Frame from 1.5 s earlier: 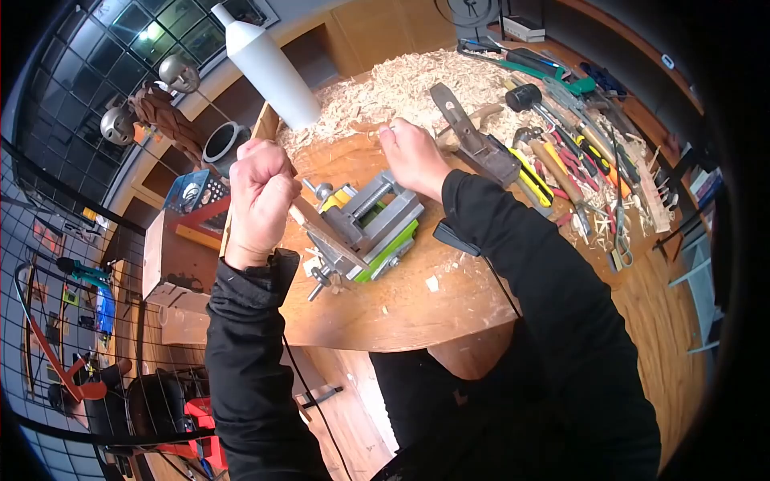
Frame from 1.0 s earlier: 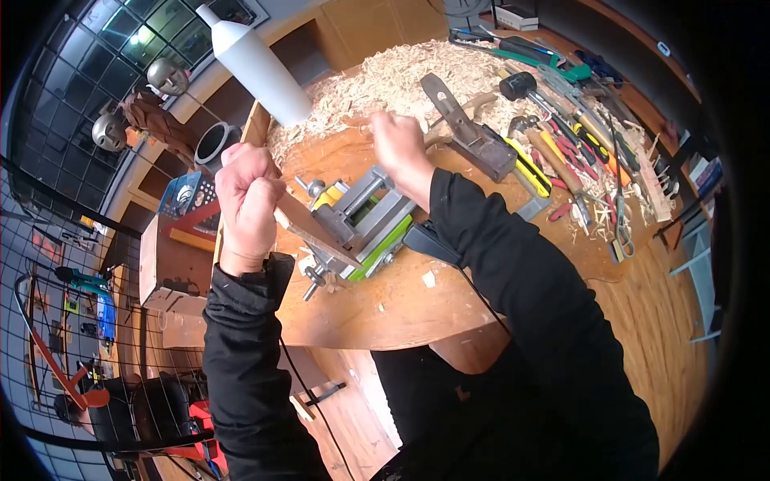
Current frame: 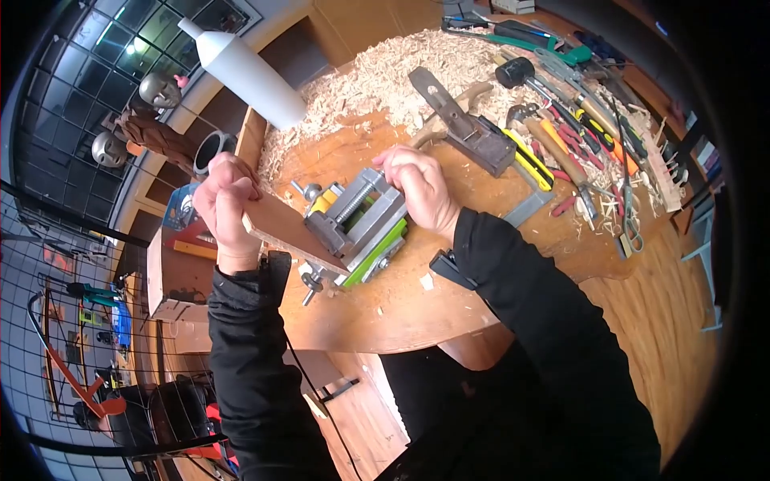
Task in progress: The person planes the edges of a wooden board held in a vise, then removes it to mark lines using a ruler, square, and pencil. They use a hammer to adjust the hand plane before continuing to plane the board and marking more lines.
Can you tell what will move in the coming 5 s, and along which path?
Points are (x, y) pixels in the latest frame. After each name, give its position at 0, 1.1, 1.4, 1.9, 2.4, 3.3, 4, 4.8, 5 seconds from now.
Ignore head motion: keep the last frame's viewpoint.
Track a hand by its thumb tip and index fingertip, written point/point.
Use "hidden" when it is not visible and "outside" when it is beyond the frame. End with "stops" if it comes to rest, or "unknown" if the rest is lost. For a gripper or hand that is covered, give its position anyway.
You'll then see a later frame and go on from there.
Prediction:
thin wooden board, white on one face: (286, 228) (255, 253) (247, 257) (271, 243) (318, 241) (413, 131) (395, 168) (357, 209) (352, 212)
gray and green bench vise: (359, 228) (321, 309) stops
left hand: (241, 185)/(248, 196) (167, 202)/(199, 225) (180, 200)/(203, 209) (185, 202)/(226, 210) (318, 197)/(255, 187) (280, 186)/(294, 164) (384, 203)/(282, 144) (317, 201)/(255, 159) (308, 192)/(245, 153)
right hand: (398, 165)/(392, 182) (391, 222)/(375, 189) (314, 317)/(286, 280) (361, 273)/(313, 247) (399, 260)/(377, 229) (500, 118)/(489, 97) (462, 164)/(449, 158) (415, 234)/(392, 255) (411, 237)/(386, 259)

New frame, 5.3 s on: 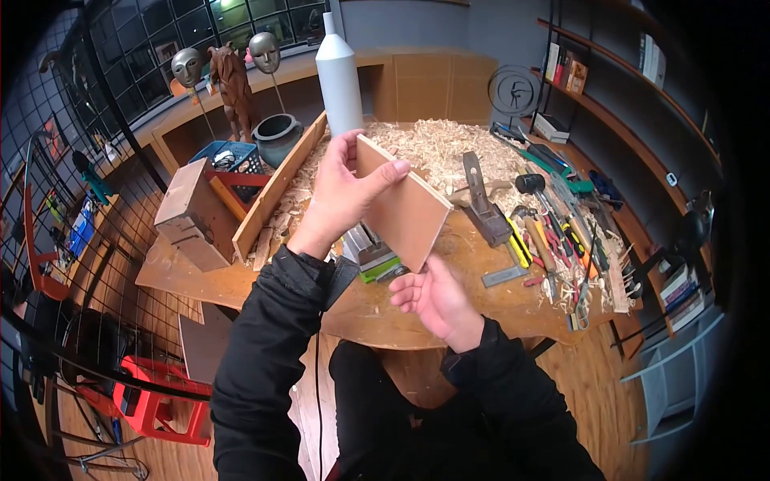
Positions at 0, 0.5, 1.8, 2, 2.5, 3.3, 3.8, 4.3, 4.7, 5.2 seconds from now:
thin wooden board, white on one face: (403, 208) (378, 203) (362, 207) (360, 210) (367, 216) stops
gray and green bench vise: (373, 255) (373, 255) (373, 255) (400, 233) (395, 237) (399, 232) (405, 229) (400, 233) stops
left hand: (400, 166)/(366, 135) (371, 155)/(358, 132) (360, 159)/(354, 153) (352, 159)/(348, 149) (358, 162)/(366, 160) stops
right hand: (428, 249)/(399, 260) (406, 240)/(379, 257) (418, 235)/(412, 244) (443, 195)/(439, 202) (433, 210)/(427, 226) (448, 193)/(438, 195) (427, 190)/(433, 205) (420, 176)/(422, 191) (416, 173)/(417, 189) (414, 180)/(416, 183)

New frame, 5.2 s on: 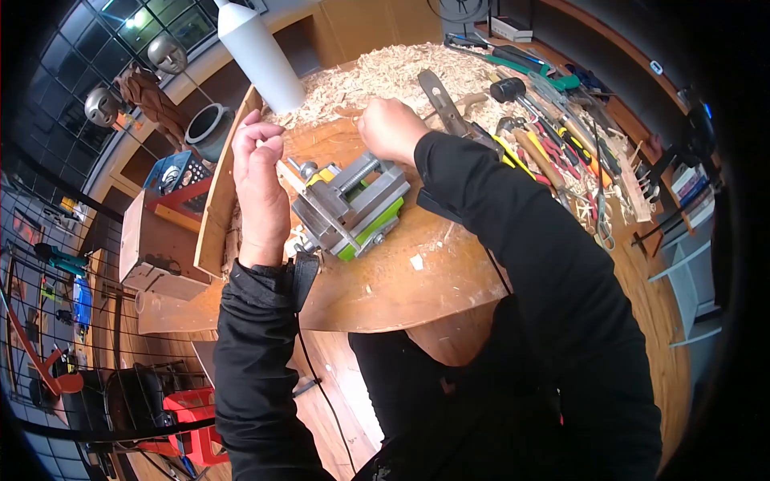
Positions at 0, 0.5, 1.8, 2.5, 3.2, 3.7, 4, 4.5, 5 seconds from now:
thin wooden board, white on one face: (307, 196) (309, 194) (328, 234) (336, 232) (329, 201) (331, 202) (330, 203) (323, 220) (314, 185)
gray and green bench vise: (355, 207) (354, 207) (363, 205) (366, 201) (380, 192) (382, 214) stops
wooden hand plane with cross handle: (457, 124) (457, 124) (457, 124) (457, 124) (457, 124) (457, 124) (457, 124) (473, 117) (454, 82)
left hand: (266, 140)/(277, 127) (267, 138)/(281, 128) (315, 167)/(309, 181) (334, 177)/(318, 178) (296, 167)/(299, 186) (294, 163)/(297, 181) (297, 168)/(299, 182) (300, 160)/(311, 176) (239, 147)/(282, 142)
right hand: (364, 125)/(369, 127) (358, 127)/(373, 127) (361, 121)/(361, 124) (356, 121)/(361, 121) (410, 104)/(411, 127) (468, 128)/(472, 146) (520, 127)/(523, 135) (460, 155)/(470, 132) (455, 111)/(469, 101)

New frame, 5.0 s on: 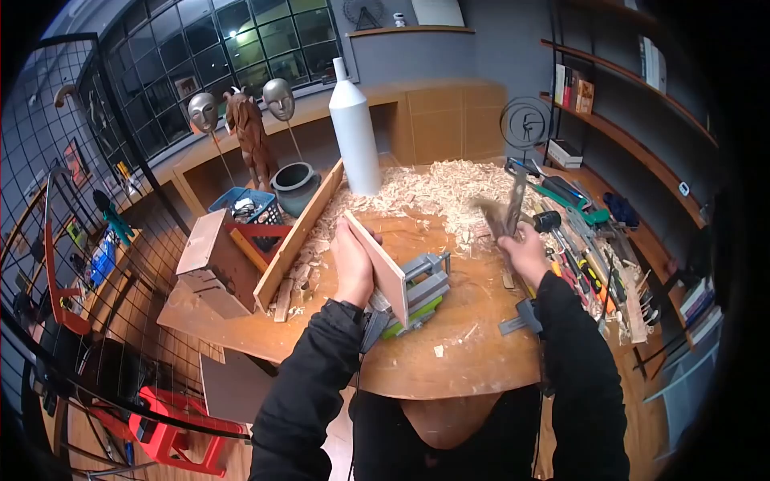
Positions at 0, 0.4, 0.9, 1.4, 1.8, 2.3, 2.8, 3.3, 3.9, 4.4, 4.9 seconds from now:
thin wooden board, white on one face: (383, 269) (424, 271) (462, 269) (463, 279) (466, 271) (467, 278) (463, 286) (463, 266) (463, 268) (463, 273) (460, 291)
wooden hand plane with cross handle: (505, 228) (471, 210) (366, 215) (363, 304) (388, 221) (429, 291) (443, 289) (442, 288) (403, 213) (425, 277) (458, 302)
left hand: (336, 219)/(368, 227) (379, 214)/(399, 225) (414, 213)/(427, 219) (434, 217)/(434, 217) (416, 212)/(428, 212) (440, 214)/(432, 203) (431, 210)/(440, 203) (413, 211)/(427, 215) (418, 217)/(425, 217) (426, 212)/(436, 215) (473, 229)/(493, 229)
right hand: (499, 238)/(512, 230) (486, 194)/(478, 194) (415, 208)/(424, 173) (495, 290)/(488, 213) (419, 217)/(416, 162) (493, 272)/(479, 205) (491, 277)/(473, 206) (510, 264)/(511, 198) (419, 209)/(428, 160) (479, 254)/(475, 190) (514, 300)/(501, 227)

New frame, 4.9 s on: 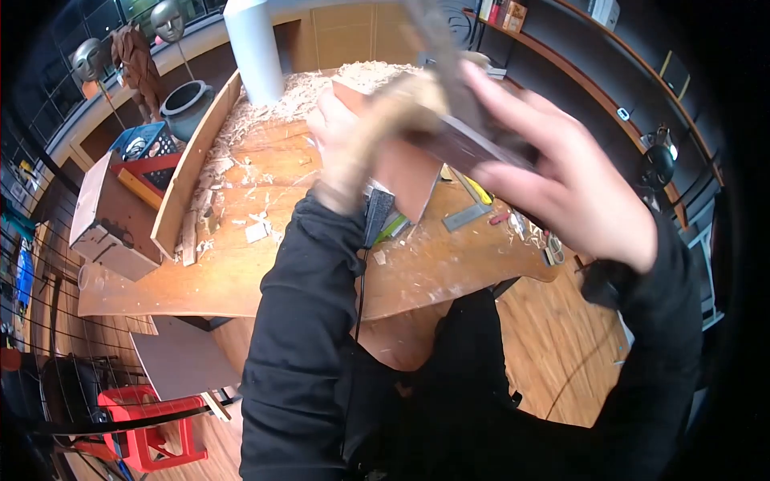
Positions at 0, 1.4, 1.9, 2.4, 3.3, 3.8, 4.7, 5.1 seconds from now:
thin wooden board, white on one face: (404, 168) (394, 150) (397, 158) (398, 164) (407, 176) (375, 133) (410, 96) (404, 123)
gray and green bench vise: (391, 225) (391, 225) (391, 225) (391, 225) (391, 225) (375, 198) (409, 223) (397, 208)
wooden hand plane with cross handle: (448, 126) (497, 128) (395, 78) (346, 73) (464, 132) (549, 144) (482, 71) (384, 39)
left hand: (415, 84)/(438, 91) (330, 92)/(338, 96) (334, 89)/(341, 91) (332, 84)/(339, 89) (344, 92)/(331, 88) (291, 99)/(308, 112) (434, 134)/(417, 143) (349, 70)/(354, 82)
right hand: (490, 166)/(465, 62) (517, 140)/(515, 113) (422, 115)/(410, 66) (371, 103)/(387, 84) (503, 181)/(488, 105) (561, 166)/(549, 135) (483, 74)/(479, 82) (387, 55)/(403, 60)

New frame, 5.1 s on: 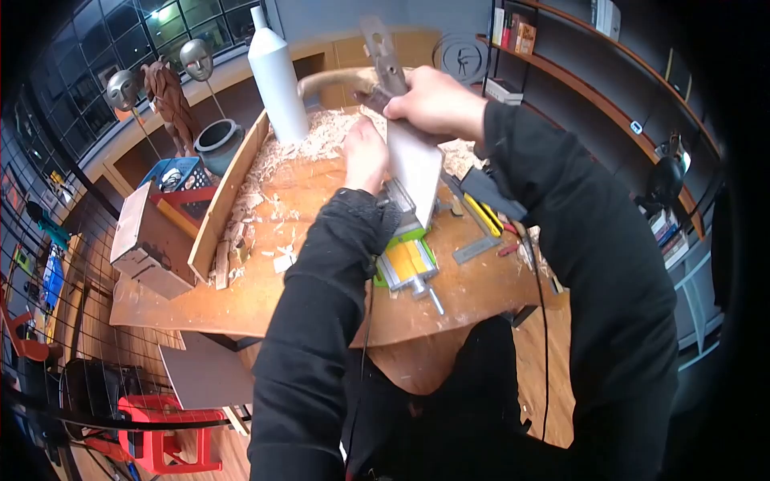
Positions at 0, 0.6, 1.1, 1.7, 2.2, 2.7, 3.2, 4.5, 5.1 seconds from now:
thin wooden board, white on one face: (413, 166) (428, 178) (434, 167) (438, 170) (437, 166) (438, 165) (440, 163) (421, 164) (420, 161)
wooden hand plane with cross handle: (387, 91) (443, 134) (376, 87) (397, 107) (434, 126) (381, 88) (407, 104) (538, 152) (542, 211)
left hand: (361, 119)/(367, 128) (404, 115)/(408, 115) (377, 107)/(396, 119) (387, 111)/(396, 112) (379, 111)/(399, 120) (378, 108)/(397, 120) (391, 109)/(394, 116) (376, 111)/(395, 126) (360, 135)/(370, 141)
right hand: (390, 108)/(406, 109) (461, 167)/(457, 135) (372, 106)/(395, 93) (405, 124)/(418, 102) (436, 146)/(450, 128) (375, 98)/(391, 90) (406, 123)/(422, 104) (566, 158)/(527, 155) (547, 239)/(528, 204)

